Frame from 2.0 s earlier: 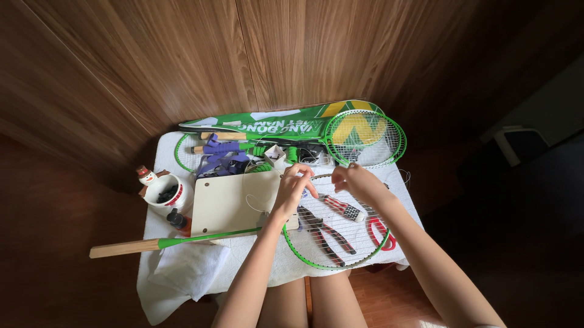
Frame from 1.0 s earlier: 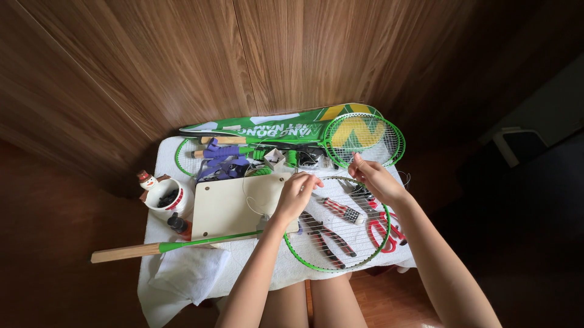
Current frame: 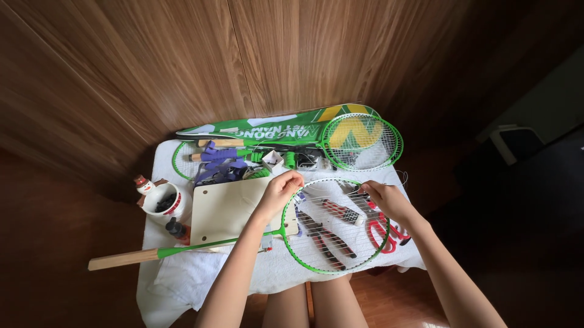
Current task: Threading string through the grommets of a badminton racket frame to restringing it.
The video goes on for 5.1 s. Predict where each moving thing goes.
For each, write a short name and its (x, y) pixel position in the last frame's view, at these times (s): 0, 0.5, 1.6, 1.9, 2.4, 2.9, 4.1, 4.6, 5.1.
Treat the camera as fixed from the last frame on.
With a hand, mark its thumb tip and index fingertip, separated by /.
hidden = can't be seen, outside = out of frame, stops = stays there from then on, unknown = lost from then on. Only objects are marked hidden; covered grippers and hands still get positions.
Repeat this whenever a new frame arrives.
white racket string: (315, 184) (314, 180) (305, 173) (311, 168) (316, 165) (315, 162) (376, 96) (385, 80) (348, 136)
left hand: (300, 179)/(301, 185) (292, 182)/(296, 187) (301, 184)/(303, 193) (300, 183)/(302, 192) (296, 183)/(300, 185) (302, 185)/(305, 182) (298, 189)/(304, 182) (350, 155)/(347, 153) (345, 136)/(349, 141)
right hand: (364, 188)/(362, 191) (341, 186)/(339, 180) (335, 170)/(331, 172) (343, 170)/(340, 174) (351, 159)/(349, 164) (348, 152)/(345, 149) (408, 25)/(401, 40) outside (343, 169)/(341, 162)

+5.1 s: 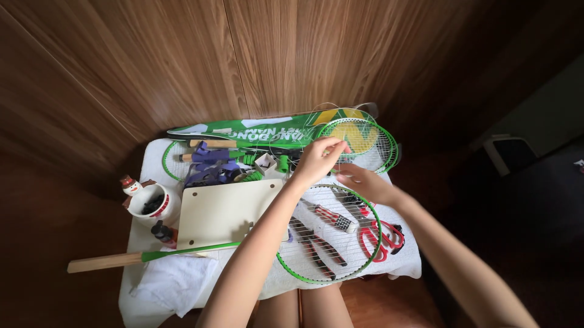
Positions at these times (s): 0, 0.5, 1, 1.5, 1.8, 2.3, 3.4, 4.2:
white racket string: (345, 146) (334, 162) (344, 160) (356, 146) (319, 157) (316, 158) (341, 162) (334, 141)
left hand: (343, 146)/(346, 151) (342, 186)/(335, 186) (340, 182)/(336, 186) (325, 154)/(331, 165) (315, 151)/(323, 165) (313, 159)/(311, 170) (307, 184)/(301, 166) (284, 200)/(283, 202)
right hand: (339, 179)/(337, 172) (332, 145)/(331, 159) (344, 145)/(343, 158) (413, 118)/(392, 126) (358, 201)/(358, 196) (357, 198)/(362, 200) (381, 147)/(370, 157) (345, 139)/(345, 148)

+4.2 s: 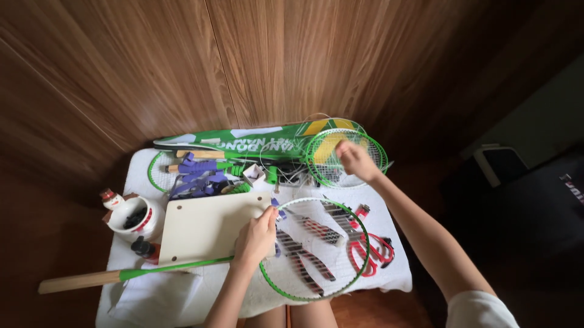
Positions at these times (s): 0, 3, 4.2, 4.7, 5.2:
white racket string: (328, 150) (372, 242) outside (423, 320) outside
left hand: (276, 212)/(276, 213) outside outside/(122, 327) outside (78, 241)/(88, 235)

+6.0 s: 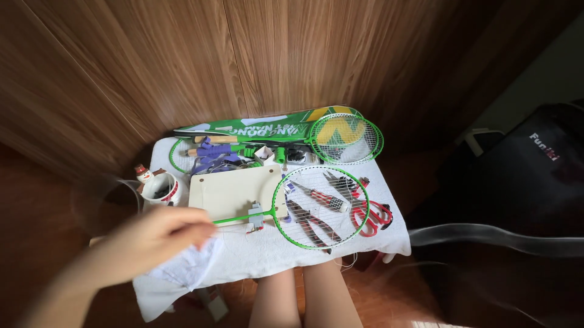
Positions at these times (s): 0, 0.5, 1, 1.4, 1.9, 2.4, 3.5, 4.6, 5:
white racket string: (429, 234) (385, 284) (409, 266) (375, 269) (411, 239) (386, 259) (328, 255) (392, 242) (369, 238)
left hand: (208, 236)/(208, 248) (375, 298)/(354, 291) (210, 236)/(207, 246) (356, 272)/(340, 268) (273, 265)/(269, 273) (335, 283)/(329, 280) (317, 256)/(314, 256) (304, 256)/(301, 265) (352, 249)/(352, 236)
right hand: (455, 251)/(445, 248) (409, 299)/(385, 271) outside/(483, 305) (388, 292)/(369, 255) (481, 229)/(475, 222) (452, 235)/(439, 220) (346, 262)/(337, 246) (476, 236)/(471, 229) (416, 251)/(401, 239)

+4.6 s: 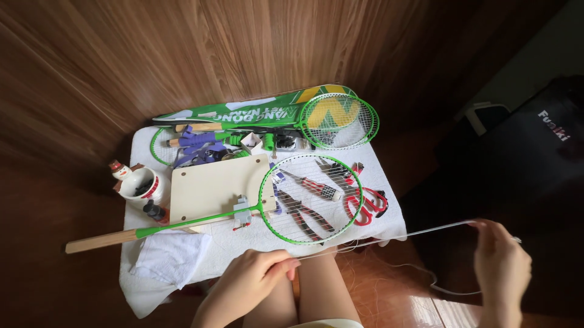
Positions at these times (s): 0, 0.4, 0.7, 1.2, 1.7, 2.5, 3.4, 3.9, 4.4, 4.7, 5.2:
white racket string: (388, 240) (363, 237) (389, 219) (358, 187) (348, 187) (345, 192) (347, 210) (338, 211) (345, 184) (340, 174) (345, 154)
left hand: (291, 262)/(289, 271) (343, 255)/(344, 240) (368, 220)/(372, 226) (354, 162)/(348, 166) (338, 160)/(332, 158) (336, 160)/(331, 157) (330, 177)/(324, 177) (330, 178)/(326, 178) (332, 180)/(331, 183) (335, 175)/(334, 178) (325, 171)/(325, 172)
right hand: (478, 229)/(473, 221) (414, 247)/(398, 234) (412, 223)/(407, 212) (366, 202)/(368, 201) (357, 210)/(359, 218) (355, 219)/(355, 226) (366, 229)/(366, 235) (368, 221)/(376, 208) (365, 175)/(360, 168) (349, 173)/(343, 164) (371, 136)/(366, 133)

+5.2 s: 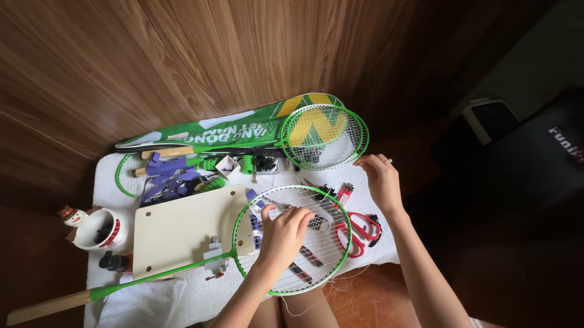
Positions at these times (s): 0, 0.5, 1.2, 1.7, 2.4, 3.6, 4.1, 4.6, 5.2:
white racket string: (333, 190) (325, 208) (326, 190) (326, 191) (323, 192) (323, 193) (324, 194) (335, 199) (339, 205)
left hand: (309, 214)/(309, 215) (317, 212)/(320, 215) (312, 204)/(312, 200) (320, 202)/(318, 200) (316, 208)/(316, 201) (261, 281)/(250, 265) (267, 269)/(268, 260) (319, 299)/(331, 302) (311, 250)/(326, 240)
right hand: (362, 165)/(357, 162) (332, 211)/(327, 184) (344, 184)/(337, 180) (339, 186)/(332, 183) (335, 187)/(330, 185) (331, 192)/(330, 190) (330, 194)/(327, 190) (329, 199)/(325, 190) (333, 190)/(327, 190)

